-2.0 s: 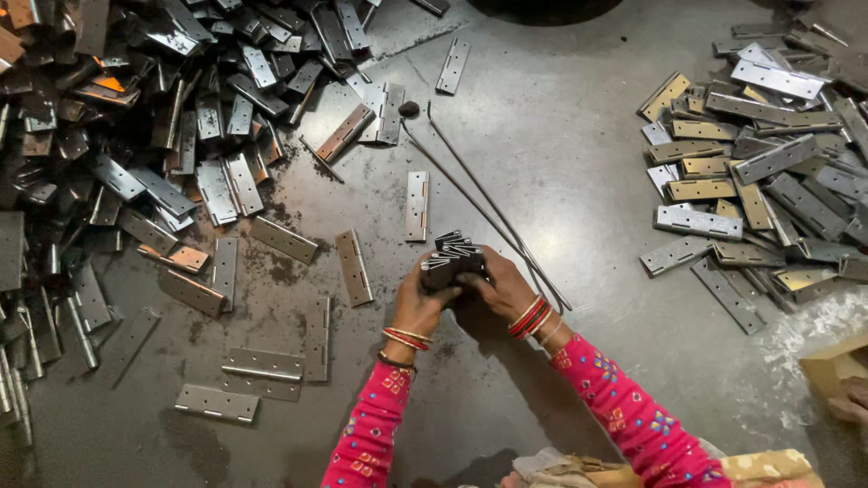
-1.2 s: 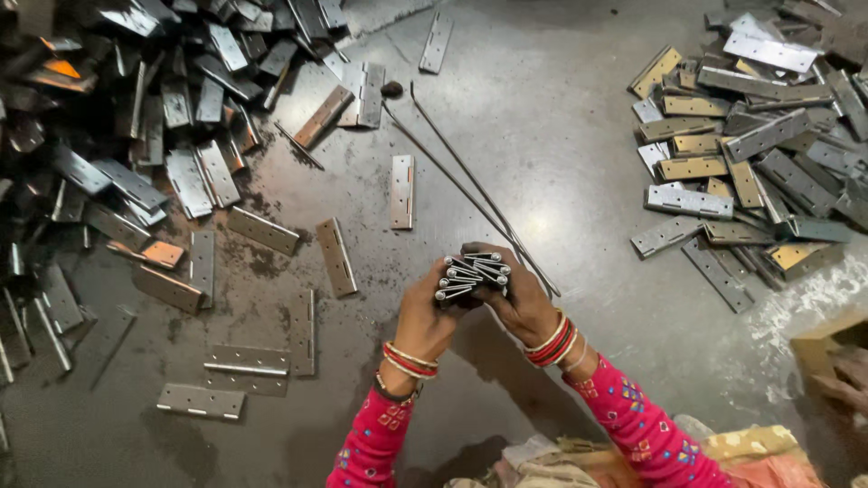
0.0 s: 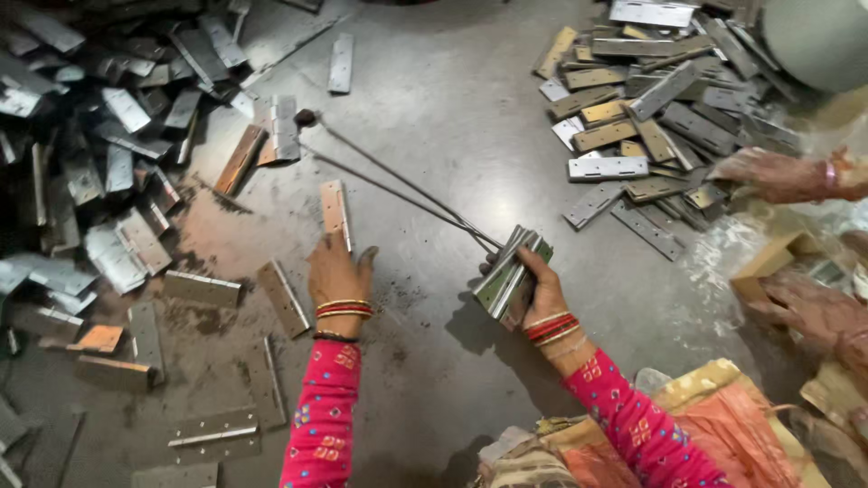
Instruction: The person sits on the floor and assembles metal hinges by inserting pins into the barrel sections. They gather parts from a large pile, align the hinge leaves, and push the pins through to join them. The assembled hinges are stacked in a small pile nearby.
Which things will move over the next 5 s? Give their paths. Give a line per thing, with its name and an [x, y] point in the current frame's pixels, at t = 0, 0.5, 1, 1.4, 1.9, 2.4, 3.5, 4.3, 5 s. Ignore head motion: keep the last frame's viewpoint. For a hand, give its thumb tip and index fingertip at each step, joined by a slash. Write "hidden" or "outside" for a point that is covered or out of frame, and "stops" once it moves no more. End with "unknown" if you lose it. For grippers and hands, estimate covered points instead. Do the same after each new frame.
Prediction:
bundle of folded metal hinges: [513, 277] [645, 126] hidden hidden hidden hidden hidden hidden hidden
shiny folded metal hinge: [335, 214] [329, 202] [389, 290] [384, 359] hidden hidden hidden hidden hidden
folded steel hinge: [267, 382] [267, 382] [267, 382] [257, 381] [258, 406] hidden hidden hidden hidden
folded steel hinge: [176, 477] [176, 477] [176, 477] [176, 477] [176, 477] [162, 450] hidden hidden hidden
dark folded metal hinge: [114, 373] [114, 373] [114, 373] [114, 373] [114, 373] [114, 373] [323, 356] hidden hidden
grey folded metal hinge: [147, 339] [147, 339] [147, 339] [147, 339] [147, 339] [147, 339] [147, 339] [199, 278] hidden
dark folded metal hinge: [202, 289] [202, 289] [202, 289] [202, 289] [202, 289] [202, 289] [202, 289] [244, 295] [268, 286]
brownish folded metal hinge: [283, 298] [283, 298] [283, 298] [283, 298] [283, 298] [283, 298] [283, 298] [283, 298] [293, 276]
stack of folded metal hinges: hidden hidden hidden hidden [371, 387] [384, 392] [372, 363] [409, 373] [420, 379]
left hand: [373, 251]/[340, 235] [329, 227]/[318, 221] [399, 320]/[382, 303] [285, 392]/[257, 385] [283, 396]/[265, 397] [197, 439]/[164, 467] [330, 359]/[324, 338] [226, 288]/[234, 273] [306, 285]/[286, 287]
right hand: [525, 250]/[506, 252] [660, 95]/[670, 101] [390, 283]/[390, 284] [385, 335]/[388, 332] [352, 380]/[355, 367] [367, 383]/[368, 372] [367, 328]/[361, 338] [392, 354]/[392, 353] [403, 359]/[401, 357]

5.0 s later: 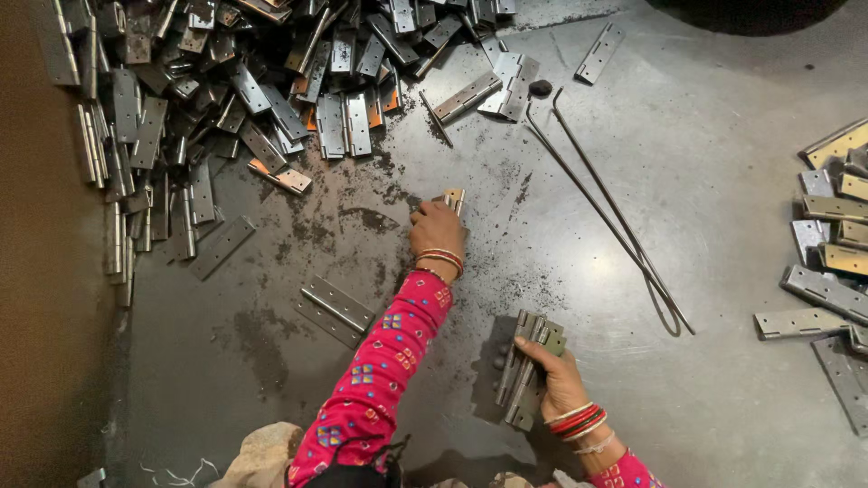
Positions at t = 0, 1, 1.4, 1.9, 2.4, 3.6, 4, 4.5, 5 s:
brownish folded metal hinge: [452, 210] [494, 370] hidden hidden hidden hidden hidden hidden hidden
steel butt hinge: [334, 312] [334, 312] [323, 324] [322, 327] [331, 355] [581, 400] [308, 322] [621, 313] [375, 179]
stack of folded metal hinges: [529, 369] [518, 372] [528, 379] [539, 385] [603, 382] [657, 397] [649, 395] [646, 404] [633, 406]
left hand: [450, 222]/[433, 215] [470, 331]/[470, 307] [338, 317]/[353, 299] [321, 319]/[310, 317] [298, 313]/[337, 323] [555, 406]/[554, 393] [314, 319]/[296, 324] [603, 329]/[594, 313] [385, 190]/[367, 189]
right hand: [524, 342]/[518, 338] [523, 346]/[513, 343] [543, 361]/[530, 358] [555, 369]/[540, 361] [629, 364]/[616, 361] [692, 389]/[675, 371] [681, 384]/[662, 367] [684, 391]/[659, 370] [657, 392]/[623, 369]

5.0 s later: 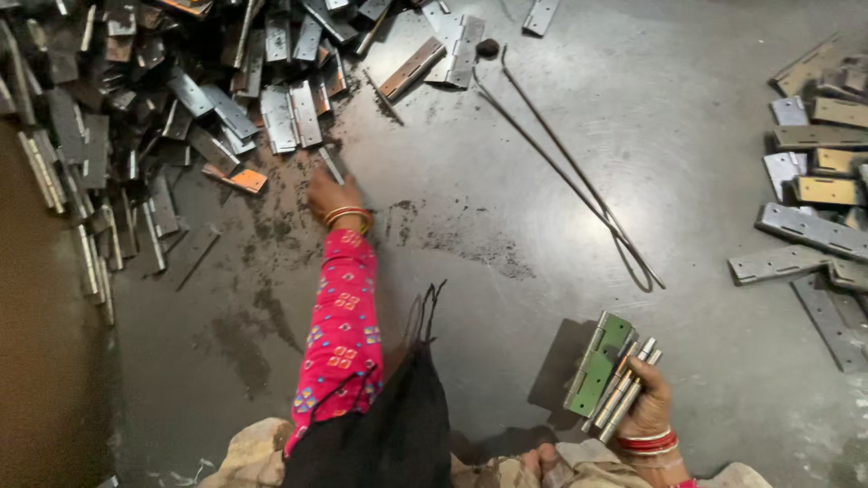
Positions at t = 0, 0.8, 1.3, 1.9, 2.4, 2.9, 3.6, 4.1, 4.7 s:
steel butt hinge: [332, 165] [577, 288] [244, 294] [255, 318] [301, 408] [255, 335] hidden hidden hidden
stack of folded metal hinges: [612, 375] [604, 377] [596, 375] [583, 366] [572, 372] [562, 374] [418, 371] [419, 339] [428, 348]
left hand: [350, 175]/[330, 176] [568, 303]/[559, 281] [264, 290]/[240, 296] [275, 318]/[253, 317] [290, 398]/[298, 389] [277, 331]/[262, 318] [402, 406]/[352, 338] [410, 354]/[399, 323] [411, 370]/[396, 322]
right hand: [635, 360]/[601, 339] [630, 363]/[604, 341] [618, 362]/[595, 350] [605, 353]/[586, 344] [596, 352]/[584, 351] [580, 352]/[569, 346] [399, 425]/[406, 340] [414, 365]/[421, 314] [419, 362]/[421, 311]

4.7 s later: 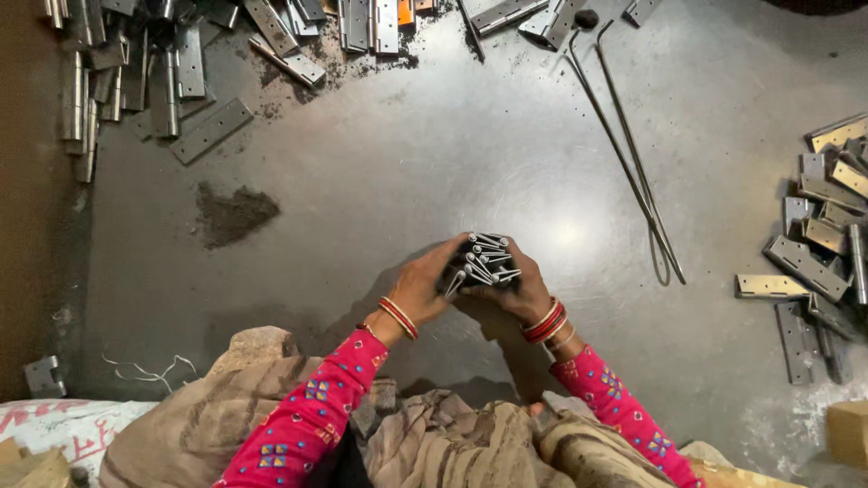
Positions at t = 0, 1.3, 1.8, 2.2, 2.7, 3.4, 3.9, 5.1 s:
two-pronged wire hook: [628, 155] [628, 155] [628, 155] [628, 155] [628, 155] [673, 109] [653, 116] outside
stack of folded metal hinges: [483, 264] [527, 264] [510, 270] [520, 277] [674, 286] hidden hidden hidden
left hand: [460, 282]/[468, 229] [504, 293]/[493, 243] [488, 285]/[494, 241] [528, 326]/[495, 250] [561, 317]/[564, 248] [538, 301]/[543, 255] [514, 305]/[511, 267] [376, 213]/[353, 193]
right hand: [465, 278]/[479, 231] [502, 291]/[530, 242] [498, 274]/[514, 248] [522, 282]/[521, 261] [712, 271]/[679, 260] [712, 212]/[735, 207] [662, 209]/[660, 214] outside

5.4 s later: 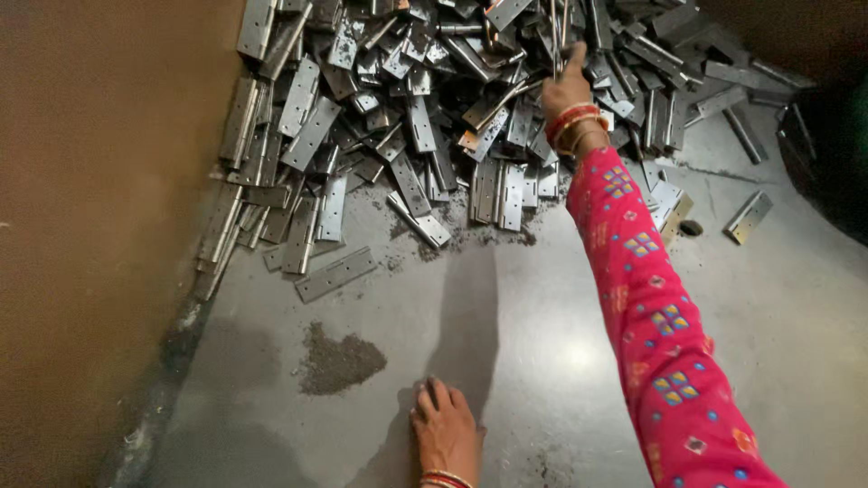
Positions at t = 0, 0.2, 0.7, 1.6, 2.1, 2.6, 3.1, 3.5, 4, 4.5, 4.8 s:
two-pronged wire hook: [560, 34] [577, 46] [631, 207] [572, 187] [540, 41] [606, 214] [514, 97] [525, 243] [556, 135] [589, 314] [607, 270]
left hand: [479, 427]/[446, 387] [486, 433]/[457, 393] [488, 431]/[463, 397] [491, 424]/[464, 384] [490, 415]/[467, 378] [499, 424]/[471, 381] [484, 416]/[469, 379] [501, 425]/[478, 394] [499, 417]/[478, 390] [493, 417]/[468, 379] [488, 414]/[464, 378]
right hand: [551, 84]/[587, 49] [571, 144]/[602, 108] [642, 292]/[656, 264] [610, 280]/[615, 250] [530, 118]/[551, 92] [625, 297]/[637, 263] [522, 194]/[526, 153] [569, 347]/[568, 305] [585, 218]/[585, 187] [623, 428]/[631, 385] [633, 390]/[650, 350]

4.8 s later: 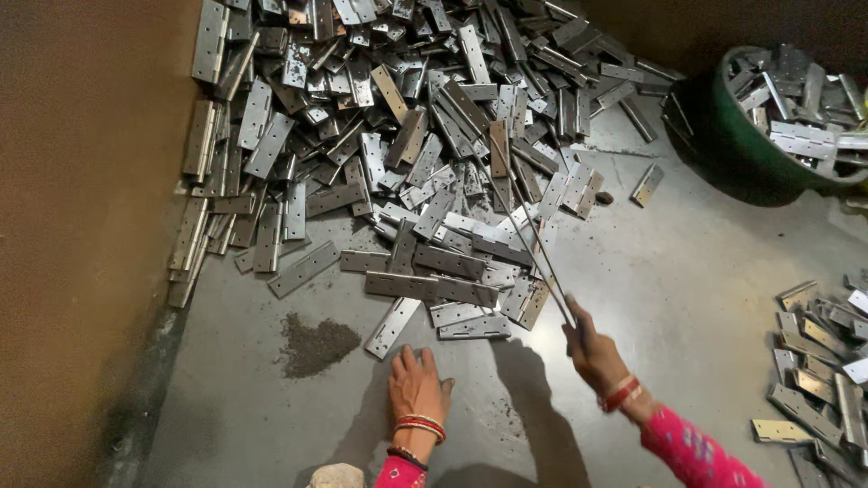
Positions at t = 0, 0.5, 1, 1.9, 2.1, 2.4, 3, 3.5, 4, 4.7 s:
two-pronged wire hook: [526, 237] [457, 190] [525, 319] [501, 262] [543, 257] [522, 123] [584, 296] [499, 152] [488, 293] [567, 251]
folded steel hinge: hidden hidden [386, 331] [386, 331] [386, 331] [386, 331] [386, 331] [386, 331] [393, 350] [384, 356]
left hand: [450, 381]/[424, 354] [443, 371]/[415, 343] [423, 370]/[389, 338] [418, 370]/[385, 340] [418, 371]/[384, 339] [420, 368]/[386, 340] [414, 371]/[383, 342] [409, 369]/[383, 342] [412, 365]/[384, 345] [404, 362]/[356, 354]
right hand: [564, 332]/[570, 296] [504, 275]/[495, 240] [563, 397]/[564, 357] [547, 353]/[546, 316] [566, 333]/[571, 301] [526, 182]/[537, 161] [607, 377]/[617, 344] [511, 212]/[514, 189] [533, 380]/[531, 339] [593, 342]/[599, 309]

